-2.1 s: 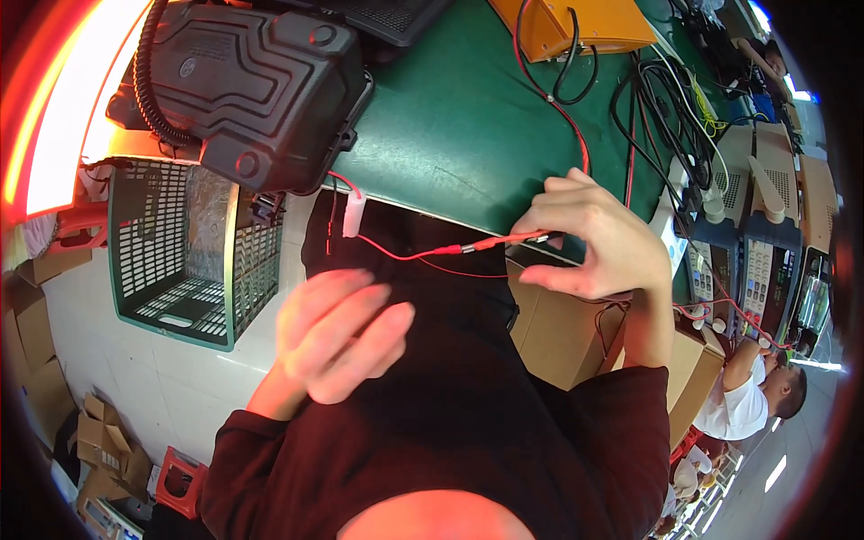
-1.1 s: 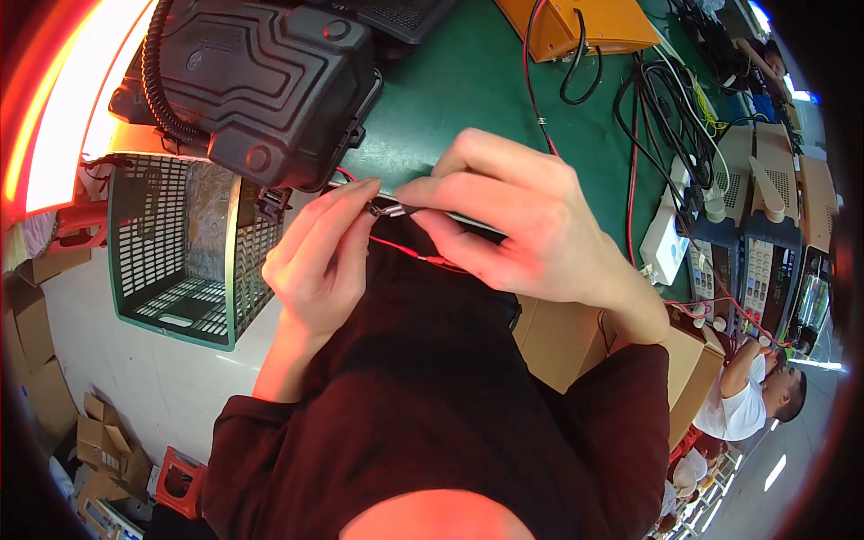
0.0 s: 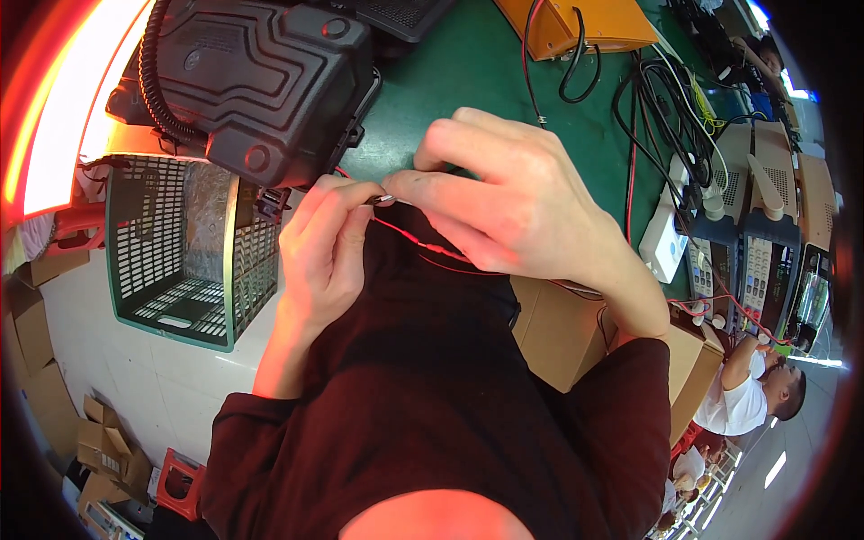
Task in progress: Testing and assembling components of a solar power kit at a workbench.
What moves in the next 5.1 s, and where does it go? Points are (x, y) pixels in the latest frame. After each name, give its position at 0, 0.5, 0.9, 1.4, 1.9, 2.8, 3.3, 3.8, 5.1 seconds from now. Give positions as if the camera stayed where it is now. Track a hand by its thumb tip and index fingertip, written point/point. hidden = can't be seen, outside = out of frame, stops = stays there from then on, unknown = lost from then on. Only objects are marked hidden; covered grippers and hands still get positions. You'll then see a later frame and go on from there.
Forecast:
black hinged plastic case: (251, 84) (251, 84) (251, 84) (276, 78) (386, 79) (456, 86) (461, 87) (425, 78) (420, 73)
black test lead with alligator clip: (389, 200) (386, 206) (549, 230) stops
thin red wire with plug: (452, 269) (452, 269) (452, 269) (432, 264) (354, 341) (371, 197) (394, 198) (372, 220) (333, 213)
left hand: (363, 203)/(376, 192) (365, 202)/(381, 192) (224, 255)/(214, 230) (182, 116)/outside (260, 142)/outside (414, 142)/outside (341, 157)/(434, 3) (355, 168)/outside (321, 173)/outside
right hand: (430, 199)/(401, 181) (421, 219)/(394, 206) (479, 403)/(476, 387) (427, 269)/(420, 260) (370, 348)/(351, 326) (377, 201)/(370, 192) (381, 239)/(372, 206) outside (333, 245)/(294, 198)

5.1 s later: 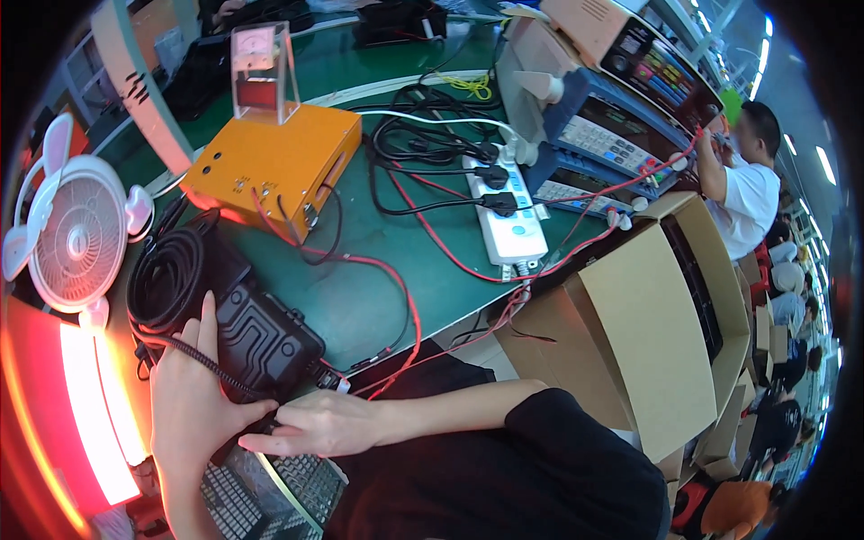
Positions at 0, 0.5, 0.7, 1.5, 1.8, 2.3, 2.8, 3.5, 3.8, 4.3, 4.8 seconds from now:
black hinged plastic case: (250, 331) (250, 326) (251, 326) (229, 321) (228, 312) (221, 310) (220, 311) (225, 306) (225, 307) (222, 314) (176, 362)
coiled black corrugated cable: (173, 281) (173, 281) (173, 281) (209, 135) (191, 136) (160, 154) (165, 153) (176, 168) (176, 168) (179, 157) (154, 236)
thin red wire with plug: (277, 425) (400, 383) stops
left hand: (254, 410)/(203, 292) (281, 403)/(218, 283) (286, 397)/(222, 284) (288, 387)/(217, 285) (275, 374)/(207, 267) (243, 380)/(193, 258) (226, 350)/(189, 242) (243, 362)/(193, 268) (246, 365)/(192, 273) (255, 376)/(189, 255) (220, 433)/(140, 341)
right hand: (298, 439)/(244, 433) (346, 406)/(295, 360) (234, 220)/(224, 177) (203, 73)/(199, 92) (188, 117)/(198, 106) (160, 129)/(177, 119) (161, 129)/(182, 114) (234, 173)/(249, 169) (221, 145)/(229, 135) (178, 133)/(203, 101) (130, 238)/(117, 192)

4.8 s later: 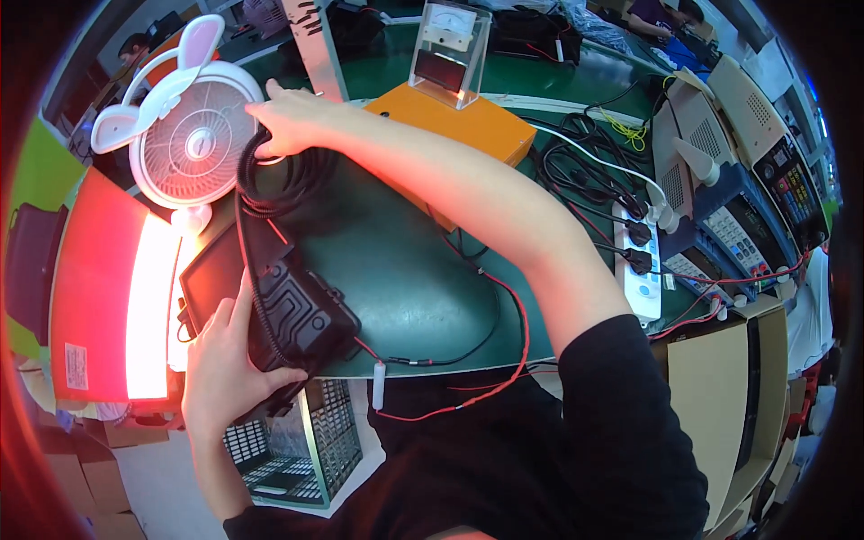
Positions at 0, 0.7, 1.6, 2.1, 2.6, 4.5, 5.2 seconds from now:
black hinged plastic case: (277, 300) (267, 316) (189, 327) (162, 294) (182, 332) (242, 257) (257, 277)
coiled black corrugated cable: (286, 169) (305, 189) (305, 189) (305, 189) (305, 189) (329, 253) (293, 259)
left hand: (295, 381)/(243, 267) (193, 340)/(215, 322) (137, 373)/(146, 350) (126, 337)/(125, 323) (132, 370)/(144, 342) (293, 308)/(325, 293) (353, 326)/(342, 341)
right hand: (257, 162)/(252, 114) (426, 193)/(454, 123) (435, 187)/(448, 130) (415, 190)/(423, 144) (345, 287)/(367, 231) (418, 153)/(332, 233) (274, 183)/(285, 205)

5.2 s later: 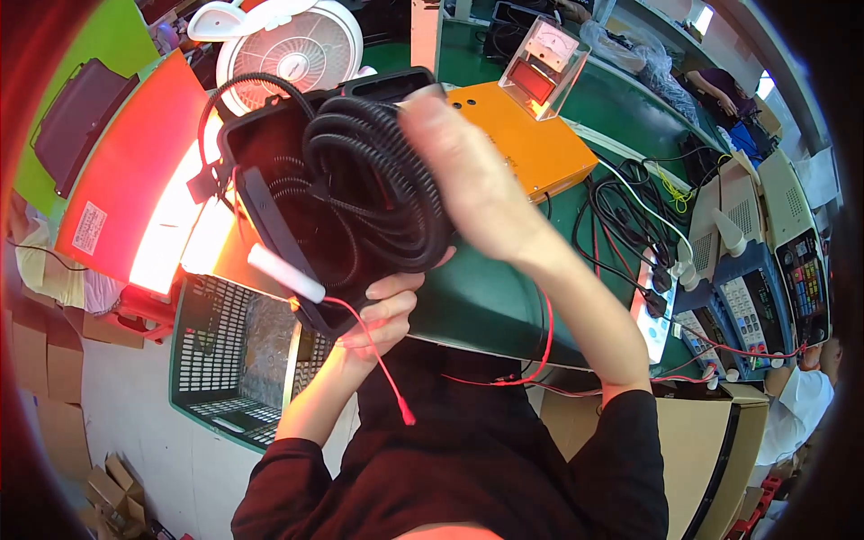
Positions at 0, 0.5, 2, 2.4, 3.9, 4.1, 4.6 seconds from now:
black hinged plastic case: (311, 202) (341, 218) (623, 23) outside hidden hidden hidden
coiled black corrugated cable: (378, 182) (376, 290) hidden hidden hidden hidden hidden
coiled black corrugated cable: hidden hidden hidden (477, 30) (486, 68) (480, 41) (487, 47)
left hand: (385, 279)/(373, 288) (362, 259)/(401, 231) (426, 228)/(403, 148) (434, 214)/(444, 173) (427, 235)/(438, 200) (428, 234)/(436, 205) (429, 235)/(435, 206)
right hand: (406, 102)/(379, 138) (446, 153)/(451, 124) unknown

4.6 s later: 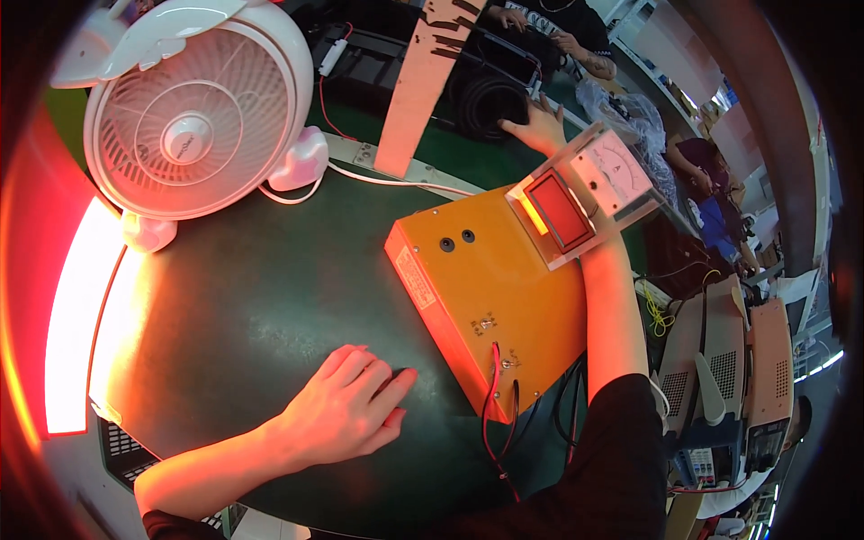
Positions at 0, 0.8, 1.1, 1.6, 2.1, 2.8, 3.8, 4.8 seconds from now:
black hinged plastic case: (497, 70) (670, 180) (751, 207) outside (304, 470) (286, 472) stops
coiled black corrugated cable: (491, 105) (696, 153) (808, 237) hidden (754, 355) (323, 389) stops
black test lead with alligator clip: hidden hidden hidden hidden hidden outside hidden (499, 511)
red test lead with alligator clip: outside outside outside outside outside outside (533, 536) (475, 534)
left hand: (396, 412)/(407, 380) (399, 397)/(409, 374) (409, 405)/(424, 384) outside (193, 457)/(216, 401) outside outside/(481, 531) (458, 539)/(457, 531)
right hand: (499, 122)/(519, 92) (698, 164)/(700, 168) (795, 247)/(792, 241) unknown

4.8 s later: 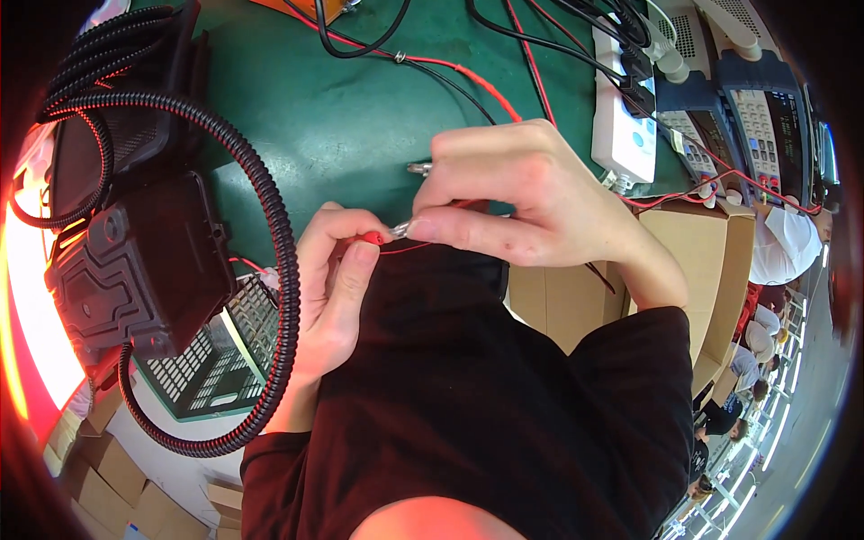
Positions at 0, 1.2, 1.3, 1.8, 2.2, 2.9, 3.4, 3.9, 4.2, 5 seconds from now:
black hinged plastic case: (135, 229) (135, 229) (135, 229) (135, 229) (135, 229) (135, 229) (135, 229) (135, 229) (135, 229) (177, 203)
black test lead with alligator clip: (424, 167) (461, 104) (433, 127) (296, 234) (306, 256) (316, 231) (320, 251) (367, 223) (384, 213) (384, 213)
red test lead with alligator clip: (409, 227) (432, 259) stops
thin red wire with plug: (402, 250) (402, 250) (402, 250) (402, 250) (402, 250) (402, 250) (402, 250) (402, 250) (402, 250) (303, 347)
left hand: (374, 240)/(380, 232) (284, 280)/(282, 236) (287, 273)/(287, 236) (285, 251)/(247, 230) (290, 251)/(268, 242) (297, 262)/(253, 247) (302, 260)/(266, 242) (319, 283)/(287, 253) (146, 381)/(128, 411) (89, 319)/(55, 271)
right hand: (423, 236)/(437, 219) (464, 149)/(409, 66) (431, 165)/(380, 94) (329, 247)/(270, 233) (328, 267)/(285, 241) (317, 252)/(295, 225) (344, 250)/(294, 244) (396, 265)/(353, 252) (429, 295)/(399, 278) (332, 346)/(310, 336)

